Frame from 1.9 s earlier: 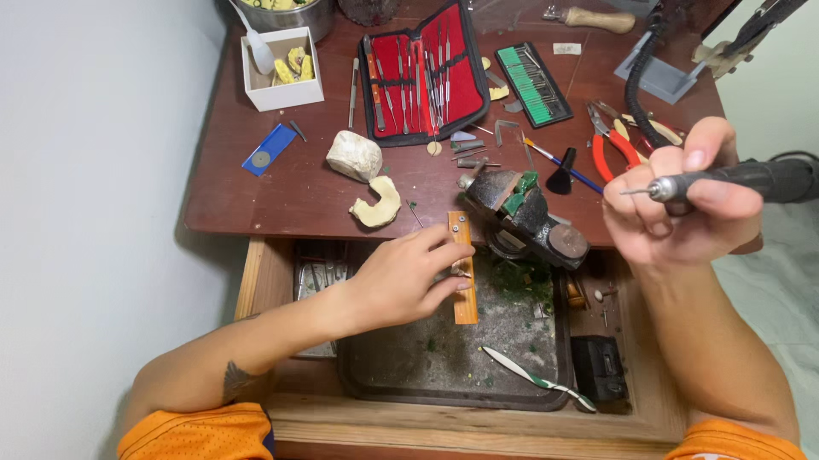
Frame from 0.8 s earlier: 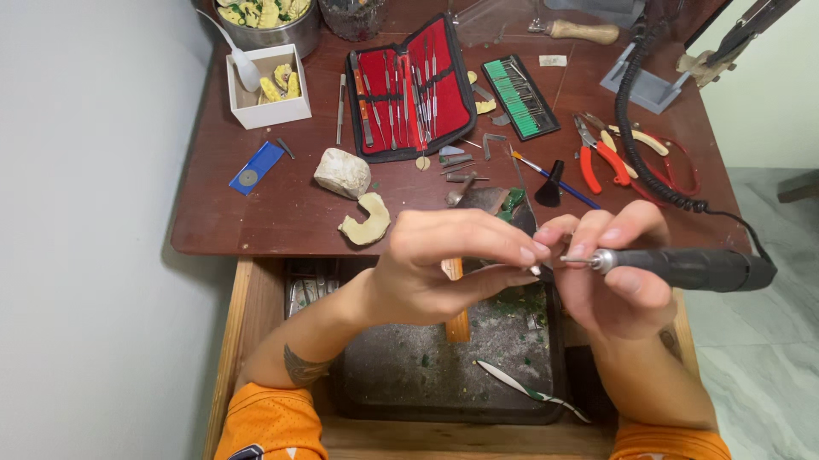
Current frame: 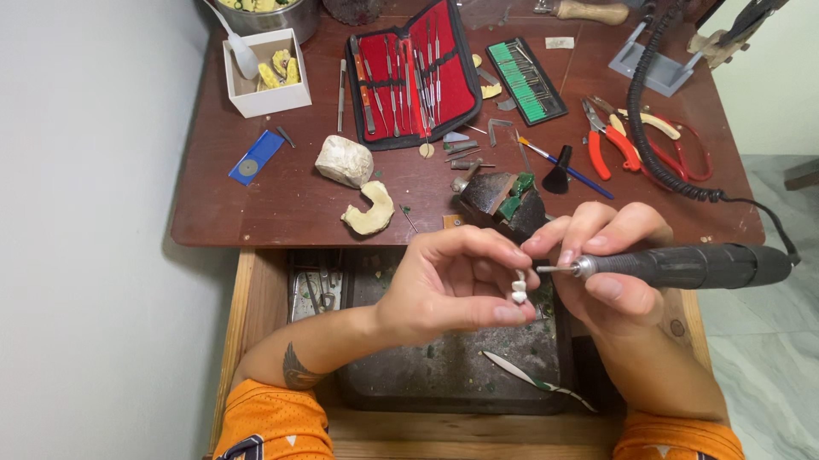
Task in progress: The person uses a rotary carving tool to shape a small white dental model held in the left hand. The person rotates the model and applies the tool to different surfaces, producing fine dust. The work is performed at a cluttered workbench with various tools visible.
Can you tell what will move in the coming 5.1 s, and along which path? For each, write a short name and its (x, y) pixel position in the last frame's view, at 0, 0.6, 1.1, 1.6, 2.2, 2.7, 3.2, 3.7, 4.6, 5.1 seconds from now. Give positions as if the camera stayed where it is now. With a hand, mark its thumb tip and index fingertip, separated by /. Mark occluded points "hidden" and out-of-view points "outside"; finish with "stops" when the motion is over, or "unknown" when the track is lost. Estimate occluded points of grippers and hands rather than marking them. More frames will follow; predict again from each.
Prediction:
black rotary carving tool: (682, 266) (665, 267) (648, 261) (637, 255) (636, 255) (635, 253) (633, 256) (634, 257) (664, 267) (652, 265)
small white dental model: (518, 290) (509, 295) (509, 305) (506, 298) (506, 295) (506, 294) (506, 295) (503, 291) (498, 277) (501, 279)
left hand: (513, 324)/(521, 268) (499, 321)/(504, 274) (499, 333)/(507, 286) (500, 323)/(503, 278) (508, 317)/(511, 273) (508, 316)/(510, 272) (507, 316)/(511, 274) (503, 311)/(507, 270) (499, 280)/(492, 277) (488, 278)/(493, 283)
right hand: (598, 280)/(598, 253) (587, 290)/(582, 265) (574, 290)/(567, 265) (564, 281)/(558, 260) (560, 289)/(556, 260) (561, 288)/(556, 258) (561, 290)/(555, 260) (562, 287)/(555, 259) (582, 297)/(580, 266) (569, 295)/(566, 267)

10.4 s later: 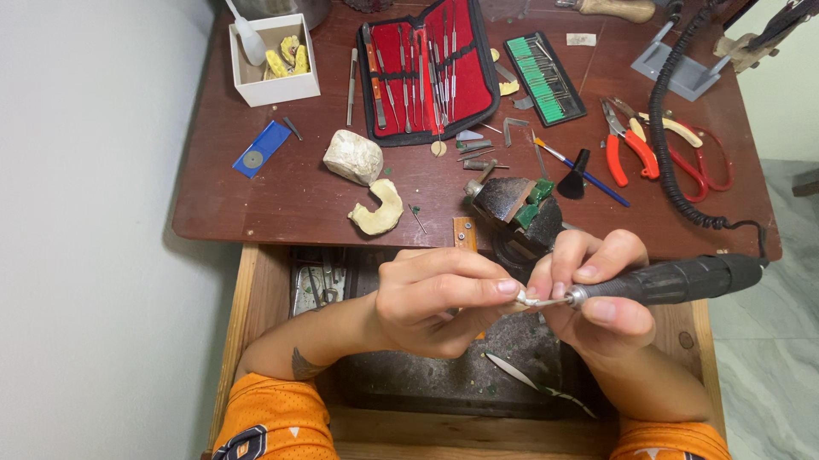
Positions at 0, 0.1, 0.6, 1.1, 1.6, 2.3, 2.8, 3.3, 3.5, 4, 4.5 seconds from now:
black rotary carving tool: (667, 282) (667, 283) (664, 280) (665, 281) (682, 268) (643, 260) (645, 262) (680, 267) (666, 278) (667, 279) (660, 281)
small white dental model: (526, 299) (525, 297) (524, 295) (525, 295) (514, 283) (524, 298) (524, 299) (516, 263) (525, 270) (527, 293) (522, 317)
left hand: (515, 294)/(516, 292) (516, 294)/(518, 292) (514, 289)/(517, 290) (513, 291)/(515, 289) (503, 284)/(507, 265) (513, 293)/(519, 271) (515, 293)/(521, 271) (505, 273)/(515, 263) (513, 281)/(526, 287) (505, 297)/(518, 304) (503, 332)/(504, 329)
right hand: (592, 314)/(587, 285) (590, 317)/(585, 285) (590, 310)/(585, 281) (589, 311)/(584, 282) (617, 299)/(609, 269) (587, 305)/(571, 278) (582, 309)/(569, 279) (625, 274)/(612, 241) (599, 294)/(597, 256) (593, 304)/(591, 269) (587, 311)/(585, 283)

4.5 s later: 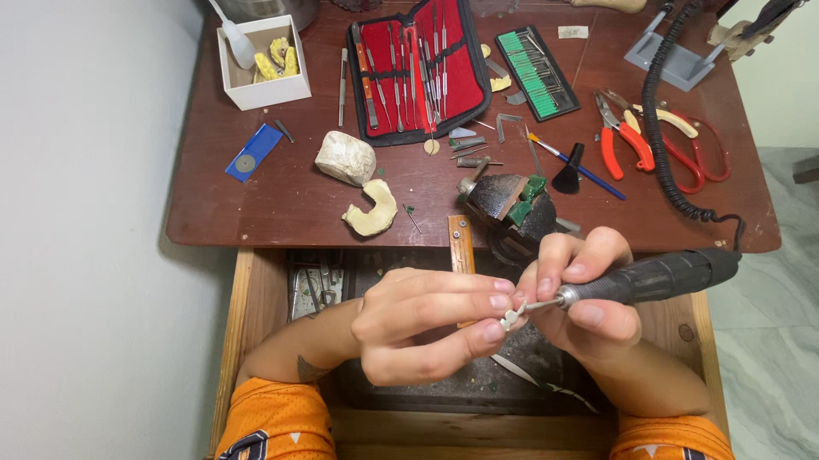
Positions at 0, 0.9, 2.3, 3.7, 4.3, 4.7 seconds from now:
black rotary carving tool: (653, 277) (642, 272) stops

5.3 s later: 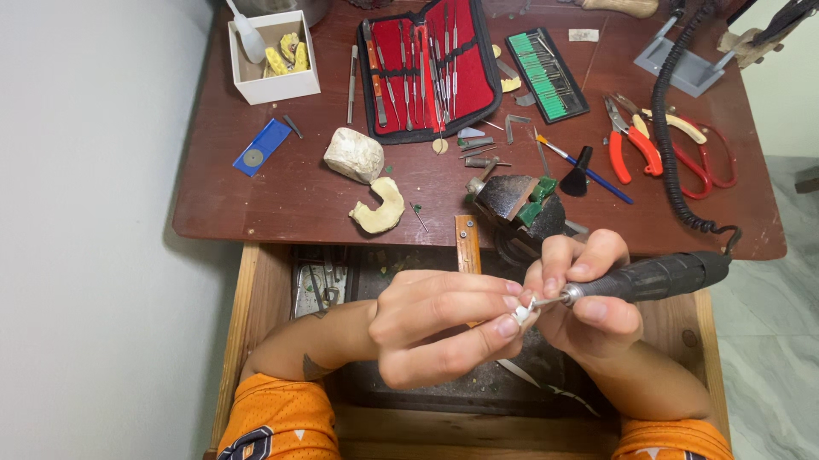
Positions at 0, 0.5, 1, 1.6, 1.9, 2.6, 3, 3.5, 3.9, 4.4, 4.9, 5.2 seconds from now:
black rotary carving tool: (649, 279) (647, 278) (647, 278) (641, 275) (640, 278) (641, 279) (640, 279) (639, 279) (637, 281) (633, 280) (676, 278) (683, 286)
small white dental model: (523, 312) (524, 313) (523, 312) (523, 312) (524, 314) (524, 315) (524, 314) (524, 314) (523, 314) (523, 314) (517, 296) (511, 299)
left hand: (515, 334)/(512, 323) (513, 336)/(511, 325) (513, 334)/(510, 323) (514, 334)/(510, 323) (516, 334)/(511, 324) (516, 336)/(511, 325) (515, 335)/(509, 325) (515, 334)/(511, 323) (517, 332)/(510, 325) (515, 332)/(509, 325) (511, 305)/(503, 281) (508, 312)/(494, 288)
right hand: (585, 306)/(581, 279) (582, 307)/(582, 280) (584, 307)/(583, 283) (585, 301)/(580, 277) (585, 302)/(581, 279) (586, 305)/(582, 281) (585, 305)/(580, 282) (586, 304)/(582, 281) (585, 305)/(580, 282) (590, 301)/(582, 280) (616, 307)/(603, 278) (610, 321)/(605, 287)

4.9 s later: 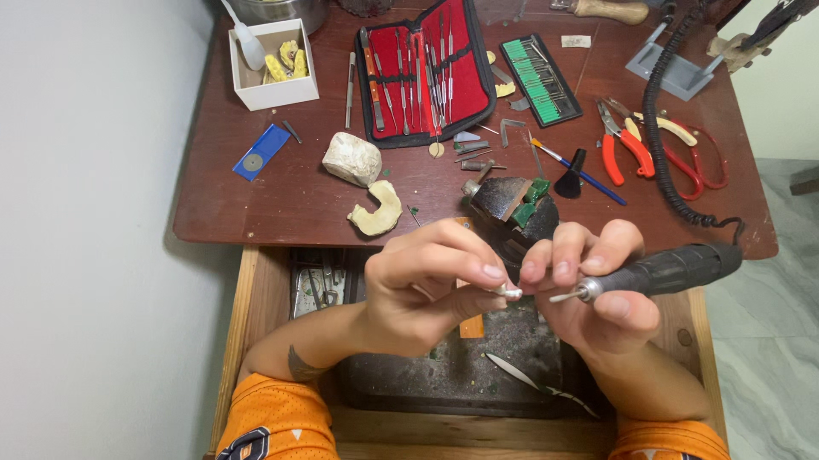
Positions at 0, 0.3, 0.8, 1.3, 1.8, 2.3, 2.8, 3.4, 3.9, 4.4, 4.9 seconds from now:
black rotary carving tool: (663, 272) (670, 280) (655, 280) (651, 278) (649, 278) (649, 277) (646, 277) stops
left hand: (505, 301)/(495, 276) (501, 307)/(487, 283) (506, 311)/(494, 295) stops
right hand: (606, 302)/(593, 274) (601, 315)/(595, 283) (587, 312)/(582, 281) (581, 310)/(577, 279) stops

